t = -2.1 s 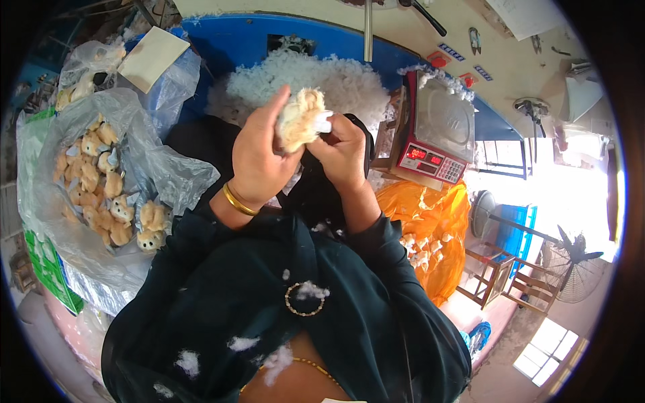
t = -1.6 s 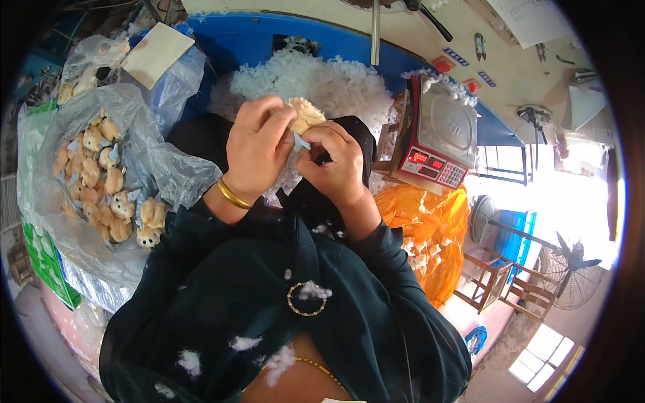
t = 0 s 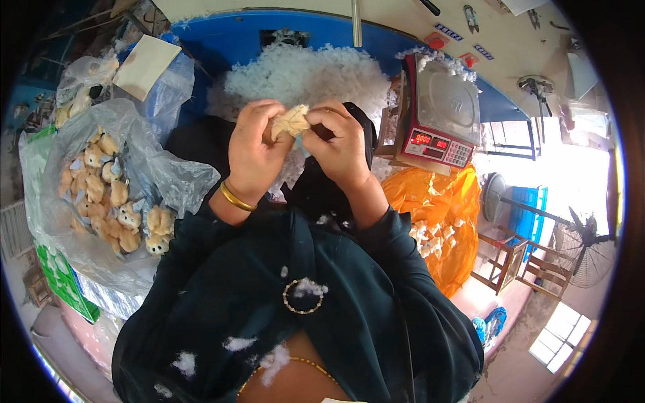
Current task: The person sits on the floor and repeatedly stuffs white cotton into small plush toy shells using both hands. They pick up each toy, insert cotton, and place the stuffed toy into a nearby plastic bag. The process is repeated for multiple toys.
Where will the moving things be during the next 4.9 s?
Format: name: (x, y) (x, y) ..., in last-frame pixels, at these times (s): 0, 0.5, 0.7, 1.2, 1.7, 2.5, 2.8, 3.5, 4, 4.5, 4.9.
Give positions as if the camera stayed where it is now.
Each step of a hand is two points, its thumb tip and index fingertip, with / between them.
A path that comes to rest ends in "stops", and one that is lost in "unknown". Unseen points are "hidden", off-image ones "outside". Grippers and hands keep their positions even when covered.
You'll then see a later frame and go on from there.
tan plush toy with blue hat: (290, 123) (293, 147) (289, 155) (295, 141) (326, 133) (327, 154) (323, 171) (320, 118) (353, 24) (347, 34) (340, 49)
left hand: (282, 130)/(283, 111) (283, 152)/(293, 146) (291, 152)/(299, 153) (292, 144)/(289, 130) (293, 156)/(299, 153) (315, 154)/(315, 146) (302, 173)/(313, 170) (310, 104)/(310, 104) (343, 3)/(341, 13) (336, 16)/(331, 25) (331, 23)/(331, 26)
right hand: (305, 132)/(307, 123) (305, 150)/(308, 141) (304, 146)/(304, 134) (309, 147)/(302, 140) (338, 121)/(330, 126) (324, 144)/(322, 146) (313, 154)/(312, 152) (331, 104)/(333, 100) (368, 8)/(365, 15) (364, 15)/(365, 23) (369, 39)/(372, 43)

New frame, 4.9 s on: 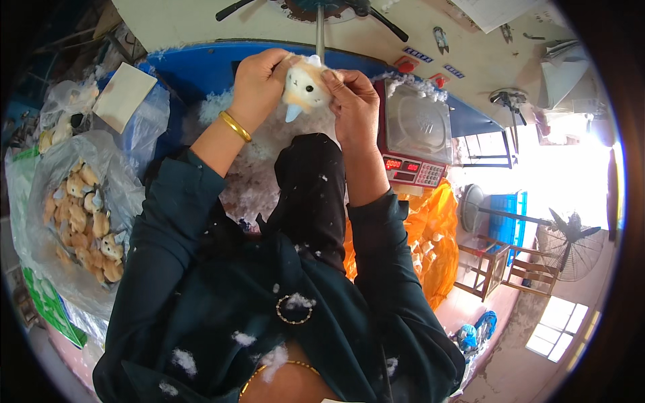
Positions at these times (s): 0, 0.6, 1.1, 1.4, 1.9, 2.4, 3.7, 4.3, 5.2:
tan plush toy with blue hat: (305, 87) (330, 94) (335, 112) hidden hidden hidden hidden hidden hidden
tan plush toy with blue hat: (112, 246) (112, 246) (112, 246) (114, 246) (119, 247) (173, 177) (322, 43) (317, 84) (311, 92)
tan plush toy with blue hat: (113, 270) (113, 270) (113, 270) (113, 270) hidden hidden (294, 60) (290, 87) (286, 101)
left hand: (296, 60)/(296, 62) (310, 84)/(309, 82) (305, 111)/(296, 104) (147, 232)/(109, 215) (114, 244)/(107, 244) (184, 161)/(179, 148) (315, 29)/(310, 27) (302, 72)/(295, 66) (291, 90)/(291, 79)
right hand: (333, 74)/(337, 78) (351, 77)/(351, 75) (369, 102)/(371, 95) (430, 222)/(431, 222) (357, 161)/(358, 150) (199, 179)/(178, 177) (338, 26)/(333, 31) (339, 68)/(337, 71) (338, 85)/(342, 84)

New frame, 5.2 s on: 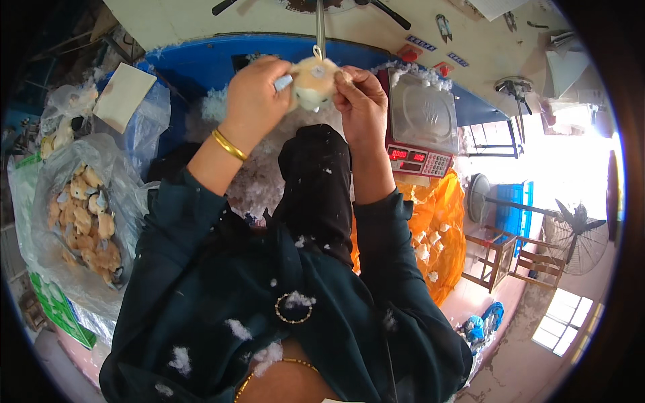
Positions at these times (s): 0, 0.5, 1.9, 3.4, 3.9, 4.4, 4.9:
tan plush toy with blue hat: (287, 93) (278, 122) (317, 64) (320, 84) (378, 151) hidden hidden
left hand: (292, 81)/(292, 71) (271, 71)/(303, 96) (304, 45)/(308, 52) (302, 62)/(299, 62) (257, 90)/(254, 94) (197, 111)/(197, 118) (199, 111)/(197, 115)
right hand: (341, 75)/(345, 73) (389, 192)/(388, 176) (333, 47)/(331, 56) (344, 66)/(348, 69) (393, 146)/(397, 145) (234, 148)/(232, 143) (229, 143)/(227, 140)

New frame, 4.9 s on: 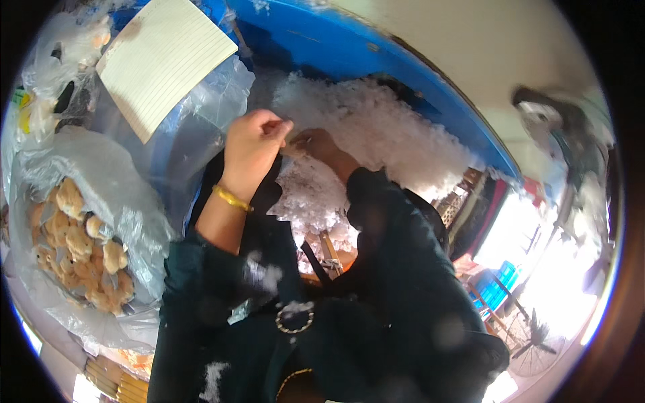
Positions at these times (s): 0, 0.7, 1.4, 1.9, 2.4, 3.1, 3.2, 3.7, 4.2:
tan plush toy with blue hat: (293, 150) (442, 279) (529, 195) (500, 259) (495, 263) (485, 239) (475, 263) hidden hidden
tan plush toy with blue hat: hidden hidden hidden hidden hidden (183, 335) (183, 335) (183, 289) (136, 305)
tan plush toy with blue hat: hidden hidden hidden hidden hidden (177, 349) (177, 349) (167, 337) (157, 323)
left hand: (291, 125)/(285, 127) (441, 284)/(441, 270) (540, 187)/(532, 190) (503, 238)/(502, 235) (491, 245)/(505, 241) (464, 292)/(458, 284) (370, 297)/(363, 282) (180, 287)/(182, 266) (136, 290)/(132, 277)
right hand: (295, 148)/(293, 139) (449, 281)/(458, 265) (553, 186)/(542, 182) (527, 255)/(524, 259) (514, 263)/(515, 267) (504, 250)/(506, 244) (488, 264)/(490, 258) (458, 276)/(462, 267) (429, 281)/(432, 268)

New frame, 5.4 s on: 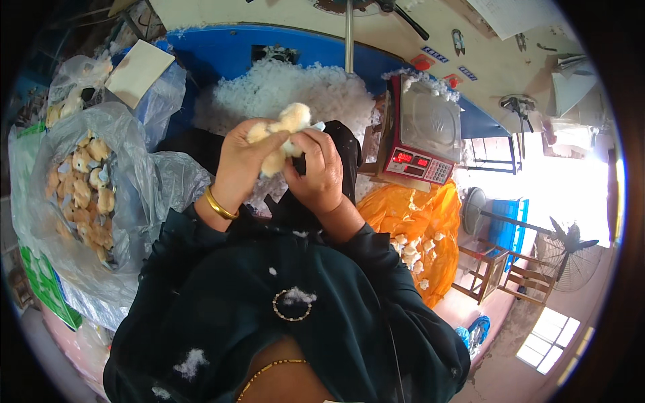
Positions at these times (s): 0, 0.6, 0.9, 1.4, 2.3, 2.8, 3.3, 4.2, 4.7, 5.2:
tan plush toy with blue hat: (294, 123) (327, 127) (341, 65) (342, 55) (337, 70) (348, 77) hidden hidden hidden hidden
tan plush toy with blue hat: (266, 148) (293, 122) (316, 58) (314, 49) (312, 49) (321, 70) (317, 110) (330, 113) (345, 64) (344, 56)
left hand: (283, 135)/(280, 126) (305, 110)/(302, 102) (324, 53)/(318, 49) (325, 40)/(321, 39) (323, 53)/(316, 45) (316, 68)/(320, 60) (311, 81)/(326, 88) (319, 100)/(322, 98) (327, 49)/(331, 52) (327, 41)/(323, 51)
right hand: (289, 153)/(295, 141) (336, 111)/(334, 111) (357, 56)/(355, 61) (359, 40)/(353, 45) (363, 60)/(366, 63) (366, 71)/(372, 72) (378, 164)/(380, 148) (334, 118)/(333, 110) (356, 49)/(350, 58) (357, 40)/(357, 51)

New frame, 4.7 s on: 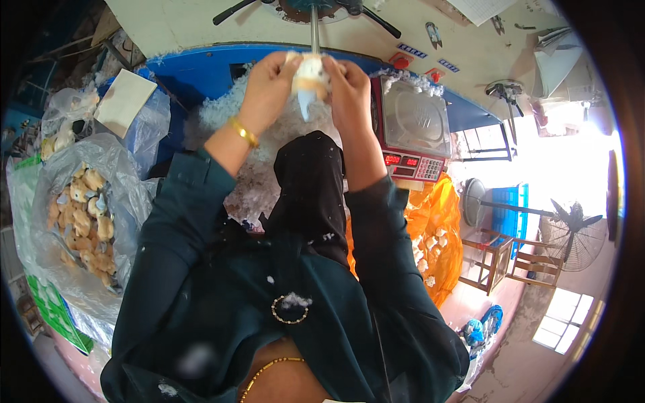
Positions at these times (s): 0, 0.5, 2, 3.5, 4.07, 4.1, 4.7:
tan plush toy with blue hat: (311, 77) (310, 70) (338, 99) hidden hidden hidden hidden
tan plush toy with blue hat: (105, 229) (105, 229) (105, 229) (273, 125) (290, 133) (292, 133) (315, 66)
tan plush toy with blue hat: (97, 207) (97, 207) (97, 207) (238, 169) (264, 168) (265, 167) (292, 104)
left hand: (297, 61)/(302, 64) (297, 53)/(295, 64) (299, 94)/(296, 95) (258, 125)/(261, 120) (279, 139)/(278, 125) (278, 137)/(276, 123) (297, 64)/(305, 68)
right hand: (326, 58)/(322, 67) (326, 48)/(328, 59) (370, 84)/(371, 87) (283, 124)/(284, 113) (305, 136)/(307, 121) (308, 135)/(310, 120) (326, 59)/(324, 68)

